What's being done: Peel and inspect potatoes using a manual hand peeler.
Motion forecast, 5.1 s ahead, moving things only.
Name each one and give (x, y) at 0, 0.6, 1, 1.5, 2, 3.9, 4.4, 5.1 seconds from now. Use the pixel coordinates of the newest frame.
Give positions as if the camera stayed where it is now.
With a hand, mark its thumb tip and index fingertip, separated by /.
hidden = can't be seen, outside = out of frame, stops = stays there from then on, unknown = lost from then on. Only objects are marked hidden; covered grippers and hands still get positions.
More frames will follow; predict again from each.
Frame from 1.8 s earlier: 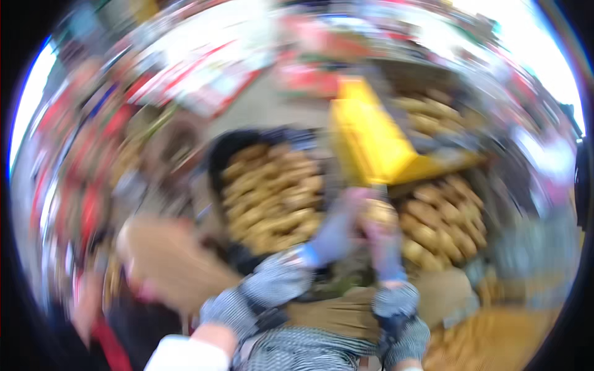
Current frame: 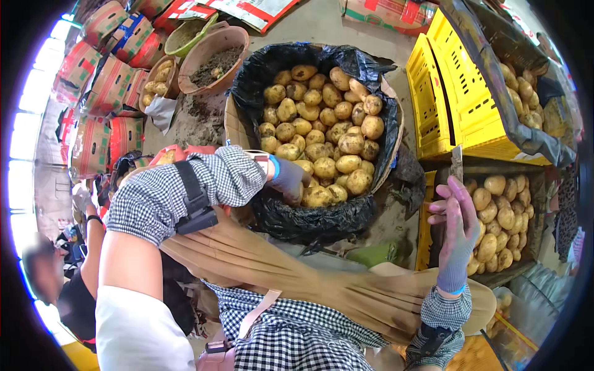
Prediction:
small metal peeling knife: (457, 167) (388, 173) (419, 161) (429, 161) (433, 157) hidden (396, 151) (429, 145)
oval yellow potato with dirt marks: hidden (345, 174) (384, 188) (386, 188) (382, 193) hidden hidden hidden
large oblong yellow potato: hidden hidden hidden hidden hidden (378, 146) (358, 160) (364, 154)
left hand: (295, 202)/(299, 186) (341, 197)/(354, 164) (379, 215)/(386, 168) (381, 194)/(380, 155) (380, 208)/(381, 170) (367, 151)/(385, 145) (334, 141)/(368, 146) (358, 168)/(359, 137)
right hand: (450, 198)/(448, 181) (396, 205)/(393, 182) (377, 215)/(403, 174) (380, 217)/(405, 178) (390, 216)/(414, 172) unknown

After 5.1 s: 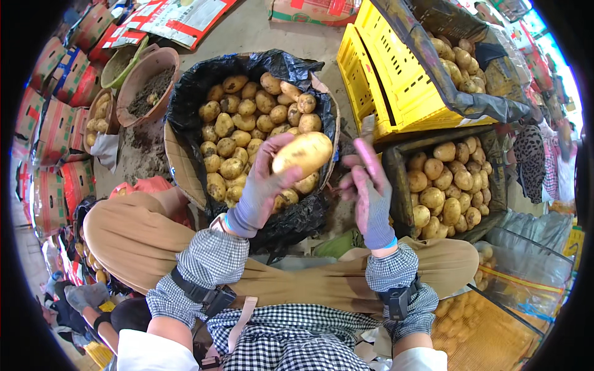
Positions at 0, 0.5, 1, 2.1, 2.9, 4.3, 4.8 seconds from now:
small metal peeling knife: (368, 132) (354, 132) hidden hidden (298, 173) (340, 152) (318, 164)
large oblong yellow potato: (303, 156) (339, 176) (347, 168) hidden hidden hidden hidden
round dirt-speckled potato: hidden hidden hidden hidden (292, 183) (312, 179) (297, 177)
left hand: (299, 171)/(295, 140) (322, 204)/(313, 150) (272, 145)/(279, 138) (272, 173)/(268, 155) (277, 169)/(305, 161) (322, 212)/(305, 153) (309, 194)/(287, 155)
right hand: (357, 167)/(356, 145) (360, 196)/(344, 147) (371, 182)/(356, 154) unknown

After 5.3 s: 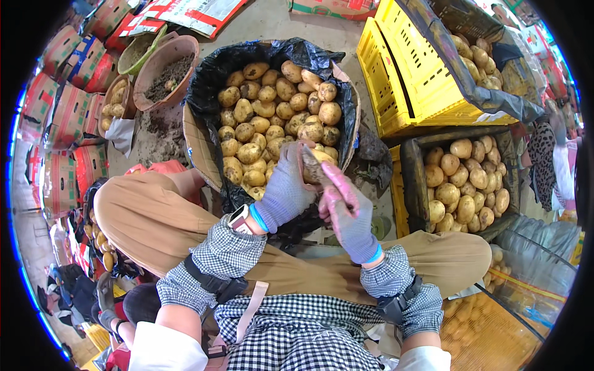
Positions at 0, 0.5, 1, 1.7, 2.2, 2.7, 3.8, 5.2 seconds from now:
small metal peeling knife: (311, 164) (344, 149) (421, 147) (372, 173) (398, 184) hidden (394, 190) (496, 361)
round dirt-speckled potato: (319, 165) (316, 153) (476, 165) hidden hidden hidden hidden hidden
small oval yellow potato: hidden hidden hidden hidden (314, 144) (355, 187) (440, 193) hidden
pale potato with dark patches: hidden hidden hidden hidden hidden hidden (335, 108) (421, 231)
left hand: (326, 184)/(310, 144) (325, 174)/(313, 134) (293, 115)/(285, 89) (301, 156)/(297, 159) (322, 156)/(318, 146) (334, 185)/(355, 145) (307, 100)/(343, 91) (387, 272)/(461, 182)
right hand: (334, 192)/(332, 162) (356, 178)/(351, 154) (481, 186)/(465, 161) (365, 194)/(352, 177) (395, 202)/(381, 186) (359, 199)/(364, 171) (453, 210)/(445, 189) unknown

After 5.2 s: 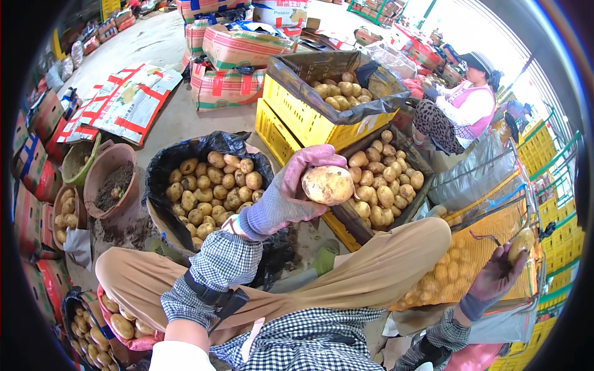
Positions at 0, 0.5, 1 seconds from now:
small oval yellow potato: (522, 245) (367, 201) (345, 190)
left hand: (327, 215)/(332, 155) (328, 217)/(332, 153) (322, 206)/(317, 163)
right hand: (515, 268)/(523, 248) (386, 207)/(360, 188) (356, 199)/(341, 177)

